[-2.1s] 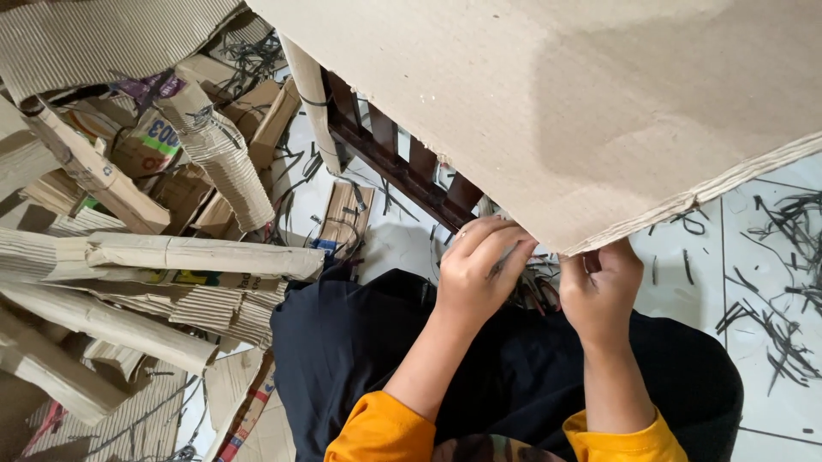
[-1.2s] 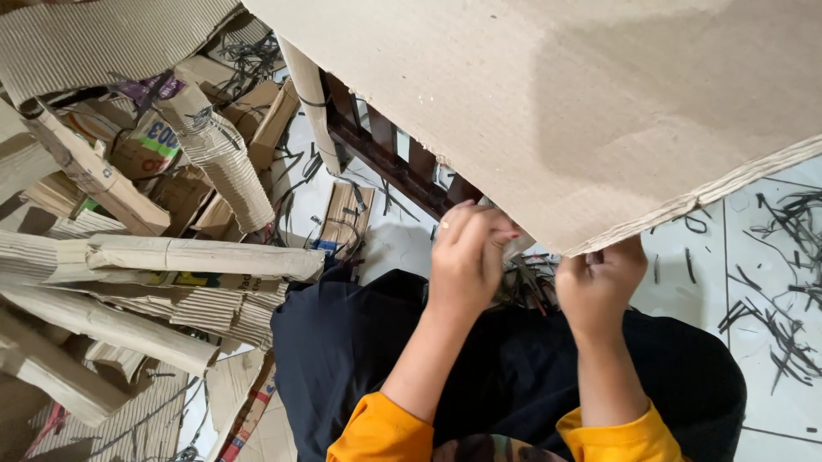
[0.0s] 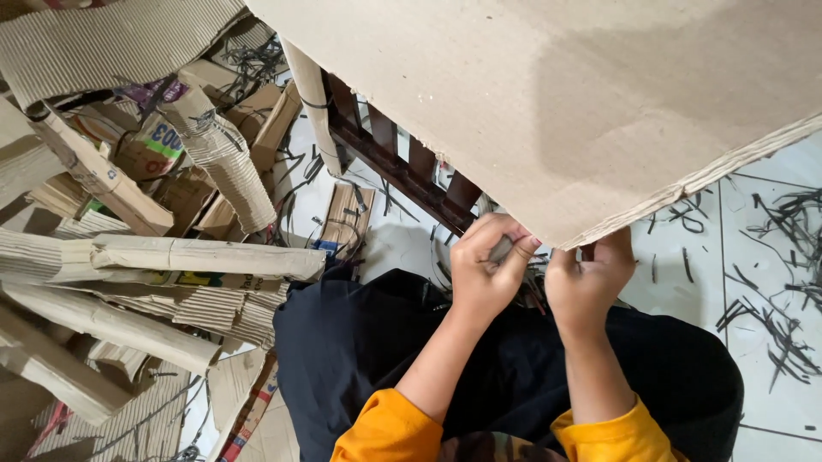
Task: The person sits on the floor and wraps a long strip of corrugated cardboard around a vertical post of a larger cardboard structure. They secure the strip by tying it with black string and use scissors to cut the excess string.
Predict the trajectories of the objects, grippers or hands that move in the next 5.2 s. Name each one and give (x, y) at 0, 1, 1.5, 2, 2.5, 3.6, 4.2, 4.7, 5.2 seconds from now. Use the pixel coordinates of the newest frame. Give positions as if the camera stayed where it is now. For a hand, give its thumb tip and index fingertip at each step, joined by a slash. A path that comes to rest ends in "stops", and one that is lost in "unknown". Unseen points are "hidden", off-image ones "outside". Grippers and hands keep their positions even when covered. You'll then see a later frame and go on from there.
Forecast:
black string: hidden hidden hidden hidden hidden (529, 260) (553, 244) (536, 267) (556, 282)
left hand: (539, 233)/(529, 238) (490, 358)/(486, 349) (494, 323)/(479, 320) (533, 363)/(532, 338) (526, 368)/(522, 346) (509, 346)/(503, 321) (518, 340)/(514, 317) (527, 303)/(529, 264) (549, 297)/(550, 297)
right hand: (577, 222)/(585, 198) (492, 291)/(497, 280) (516, 287)/(518, 281) (560, 287)/(560, 275) (545, 264)/(550, 265) (532, 263)/(529, 251) (554, 256)/(565, 249) (549, 273)/(542, 271) (587, 272)/(584, 267)

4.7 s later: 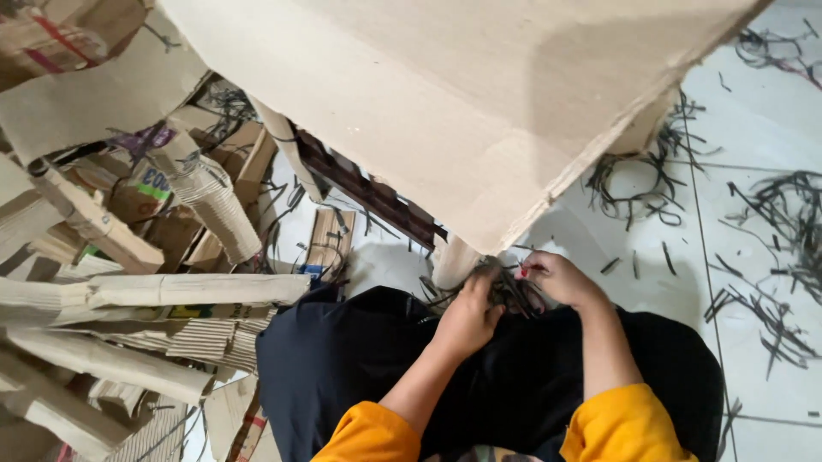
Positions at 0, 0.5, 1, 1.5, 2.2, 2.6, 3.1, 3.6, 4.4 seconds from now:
black string: (509, 271) (523, 283) (523, 287) (505, 284) (425, 272) (429, 263) (487, 280) (592, 217) hidden
left hand: (499, 307)/(498, 268) (518, 298)/(520, 298) (529, 298)/(536, 308) (510, 289)/(512, 283) (352, 245)/(363, 240) (423, 263)/(431, 257) (451, 267)/(456, 269) (436, 260)/(441, 249) (443, 265)/(436, 239)
right hand: (525, 275)/(520, 274) (553, 270)/(550, 267) (525, 301)/(521, 289) (512, 302)/(509, 294) (508, 320)/(511, 330) (470, 319)/(474, 267) (525, 300)/(524, 288) (610, 234)/(611, 225) (575, 171)/(562, 162)

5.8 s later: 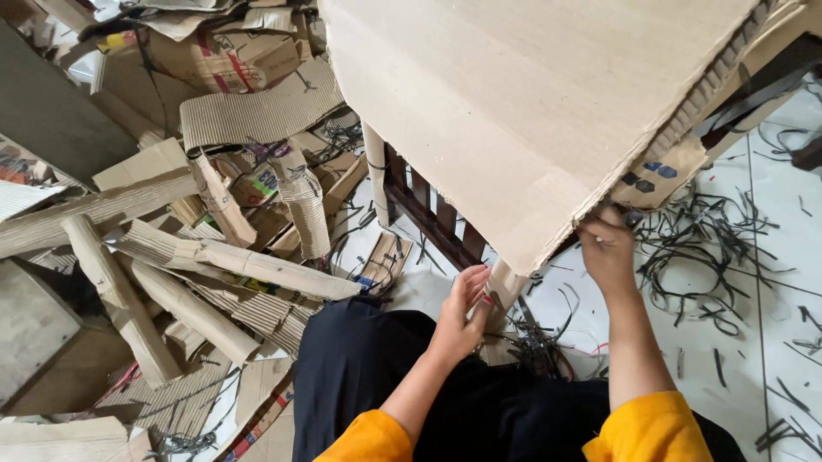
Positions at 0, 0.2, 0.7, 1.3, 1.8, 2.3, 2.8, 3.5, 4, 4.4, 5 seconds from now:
black string: hidden hidden (489, 281) (484, 272) (546, 261) (540, 285) (521, 329) (497, 290) (493, 302) (491, 308) (509, 316)
left hand: (486, 302)/(485, 266) (481, 294)/(476, 260) (480, 280)/(477, 244) (478, 273)/(481, 266) (459, 283)/(460, 283) (496, 307)/(493, 308) (516, 316)/(522, 311) (489, 301)/(492, 304) (463, 286)/(463, 287) (475, 292)/(479, 295) (494, 306)/(509, 307)
right hand: (579, 222)/(571, 225) (557, 217)/(550, 215) (557, 220)/(547, 216) (547, 251)/(535, 249) (545, 257)/(539, 255) (559, 293)/(553, 293) (526, 345)/(522, 340) (511, 296)/(501, 295) (527, 299)/(522, 298) (507, 309)/(503, 309) (502, 321)/(502, 322)

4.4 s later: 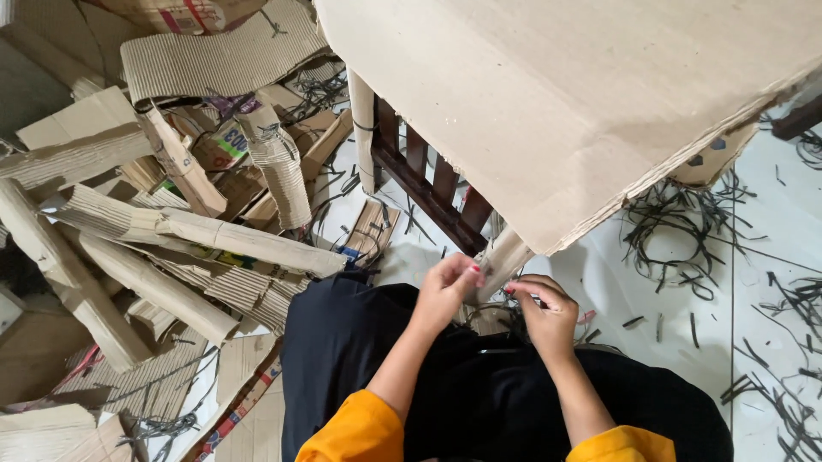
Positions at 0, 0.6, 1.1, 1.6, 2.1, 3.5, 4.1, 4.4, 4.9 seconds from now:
black string: (495, 285) (516, 294) (498, 272) (500, 277) (496, 277) (522, 290) (513, 278) stops
left hand: (477, 268)/(482, 271) (499, 283)/(516, 284) (498, 283)/(485, 265) (491, 283)/(486, 262) (489, 287)/(492, 285) (518, 282)/(524, 284) (516, 278)/(516, 275) (512, 270)/(515, 271) (513, 269)/(515, 270)
right hand: (511, 286)/(508, 286) (508, 299)/(508, 300) (503, 275)/(508, 272) (505, 292)/(506, 288) (502, 292)/(497, 288) (530, 293)/(529, 291) (520, 278)/(515, 280) stops

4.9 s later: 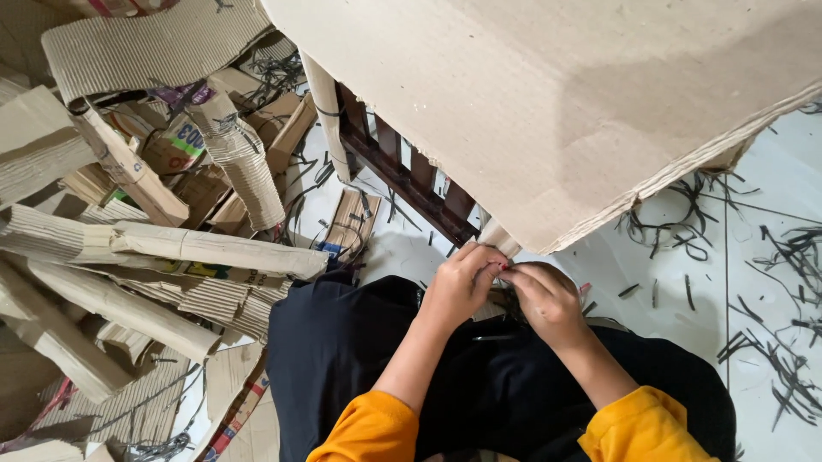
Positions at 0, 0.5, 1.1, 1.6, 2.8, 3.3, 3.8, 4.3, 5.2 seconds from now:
scissors with black and red handles: hidden hidden hidden hidden hidden (541, 300) (577, 312) (535, 355) (509, 325)
left hand: (503, 262)/(505, 262) (504, 270)/(500, 259) (497, 282)/(495, 251) (495, 278)/(478, 258) (512, 277)/(506, 271) (502, 279)/(498, 278) (503, 279)/(501, 284) (521, 289)/(513, 292) (518, 284)/(511, 288)
right hand: (507, 269)/(504, 274) (514, 264)/(506, 266) (511, 271)/(509, 268) (508, 265)/(503, 265) (506, 296)/(508, 291) (548, 316)/(552, 316) (572, 325)/(582, 339) (543, 402)/(537, 400) (498, 345)/(511, 349)

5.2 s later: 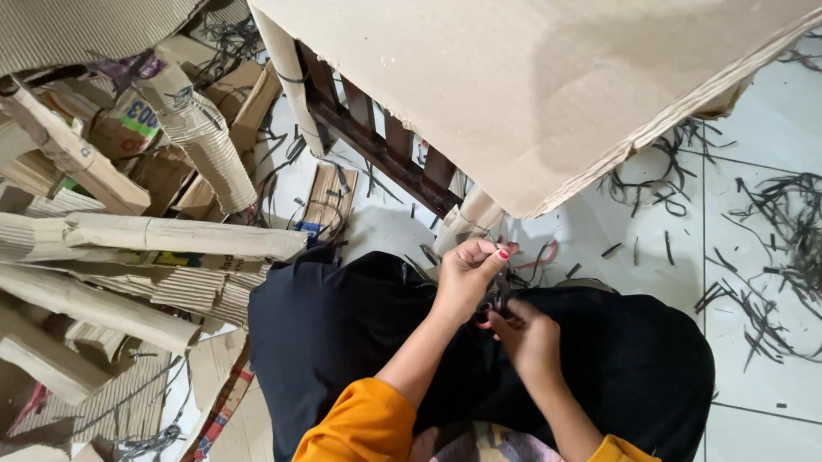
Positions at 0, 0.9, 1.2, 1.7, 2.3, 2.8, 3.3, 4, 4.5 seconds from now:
scissors with black and red handles: (498, 298) (543, 289) (581, 267) (583, 245) (571, 236) stops
black string: hidden hidden (594, 339) (559, 328) (526, 271) (518, 263) (540, 285) (468, 258) (470, 256)
left hand: (506, 252)/(499, 258) (450, 282)/(481, 286) (524, 326)/(544, 284) (539, 335)/(540, 332) (523, 275)/(524, 285) (523, 266)/(518, 262) (533, 318)/(539, 313) (427, 252)/(413, 241) (428, 248)/(419, 237)
right hand: (488, 315)/(501, 318) (574, 326)/(581, 338) (594, 299)/(600, 315) (568, 270)/(586, 275) (548, 251)/(549, 250) (520, 261)/(549, 241) (539, 237)/(538, 228) (492, 230)/(499, 226) (507, 219)/(510, 219)

